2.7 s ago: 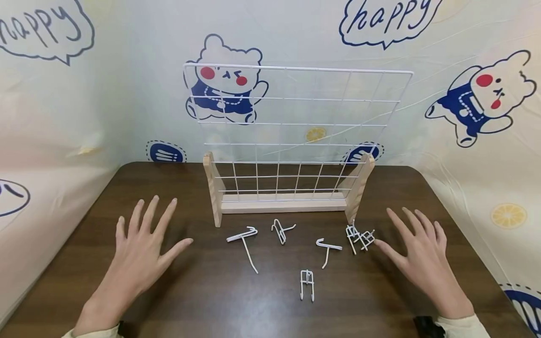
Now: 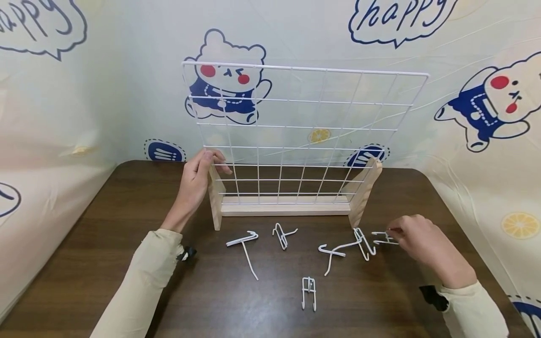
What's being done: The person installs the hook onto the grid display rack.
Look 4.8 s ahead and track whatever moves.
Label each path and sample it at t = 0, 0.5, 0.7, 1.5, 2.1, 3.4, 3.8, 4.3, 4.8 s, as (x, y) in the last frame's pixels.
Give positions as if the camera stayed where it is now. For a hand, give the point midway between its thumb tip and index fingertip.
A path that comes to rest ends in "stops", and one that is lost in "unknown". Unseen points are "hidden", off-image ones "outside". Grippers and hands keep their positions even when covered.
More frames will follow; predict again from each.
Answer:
white short wire hook: (385, 238) (385, 229) (383, 226) (368, 215) (377, 187) (408, 125) (408, 113) (403, 110) (400, 122)
right hand: (380, 236) (382, 228) (381, 226) (371, 219) (379, 192) (419, 124) (422, 106) (414, 103) (404, 125)

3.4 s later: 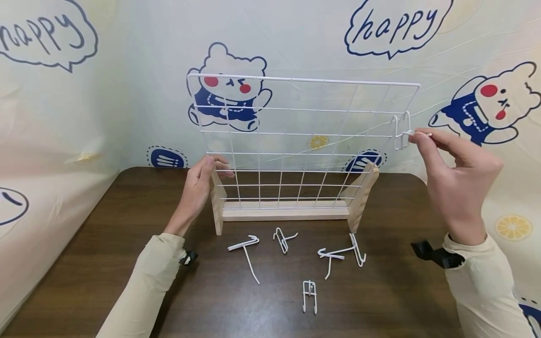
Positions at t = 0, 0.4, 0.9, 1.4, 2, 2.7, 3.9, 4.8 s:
white short wire hook: (402, 131) (402, 120) (397, 117) (395, 128) stops
right hand: (412, 131) (414, 114) (406, 110) (397, 132) (378, 179) (334, 226) (335, 248) (340, 245)

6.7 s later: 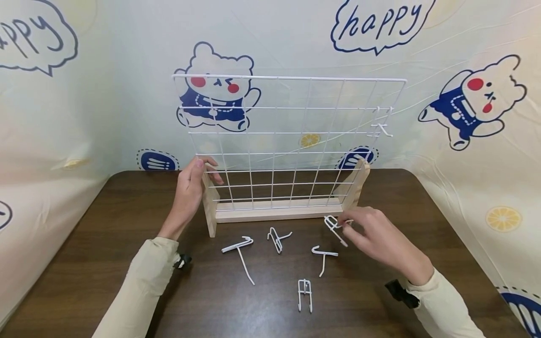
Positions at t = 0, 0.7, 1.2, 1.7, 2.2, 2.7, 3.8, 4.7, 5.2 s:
white long wire hook: (336, 227) (332, 219) (336, 208) (325, 193) (322, 176) (313, 159) (298, 120) (293, 129) (292, 129)
right hand: (334, 225) (333, 220) (332, 211) (322, 201) (318, 185) (308, 168) (289, 128) (285, 154) (292, 184)

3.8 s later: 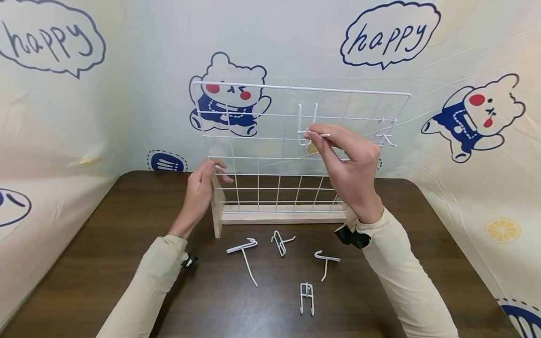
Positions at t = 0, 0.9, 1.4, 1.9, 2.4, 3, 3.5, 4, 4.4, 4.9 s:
white short wire hook: (307, 297) (307, 297) (307, 297) (307, 297) (307, 297) (310, 300) (311, 301) (305, 286) (302, 269) (302, 269)
right hand: (302, 134) (295, 158) (302, 188) (310, 213) (302, 247) (293, 291) (297, 302) (302, 282) (296, 268) (295, 269)

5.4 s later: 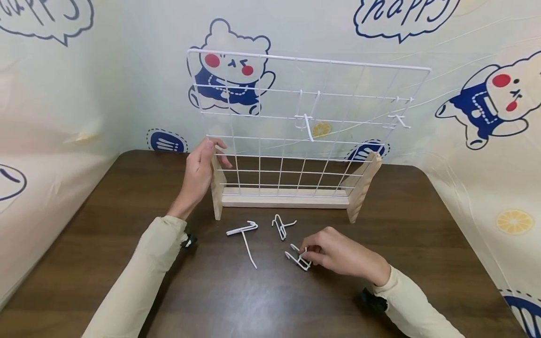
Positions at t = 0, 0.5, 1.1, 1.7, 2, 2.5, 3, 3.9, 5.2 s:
white short wire hook: (298, 258) (305, 243) (323, 213) (342, 184) (347, 171) (353, 155) (354, 152) (348, 154) (348, 155)
right hand: (295, 258) (302, 244) (319, 218) (341, 192) (348, 178) (354, 161) (352, 159) (342, 163) (328, 190)

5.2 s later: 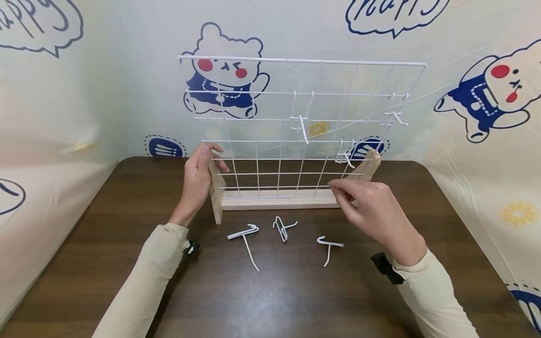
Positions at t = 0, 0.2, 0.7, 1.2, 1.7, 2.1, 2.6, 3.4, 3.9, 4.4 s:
white short wire hook: (330, 246) (330, 246) (330, 246) (330, 246) (330, 246) (333, 248) (335, 249) (341, 263) (336, 262) (336, 262)
right hand: (326, 191) (328, 202) (334, 233) (332, 250) (321, 264) (329, 270) (333, 265) (338, 258) (335, 259) (329, 258)

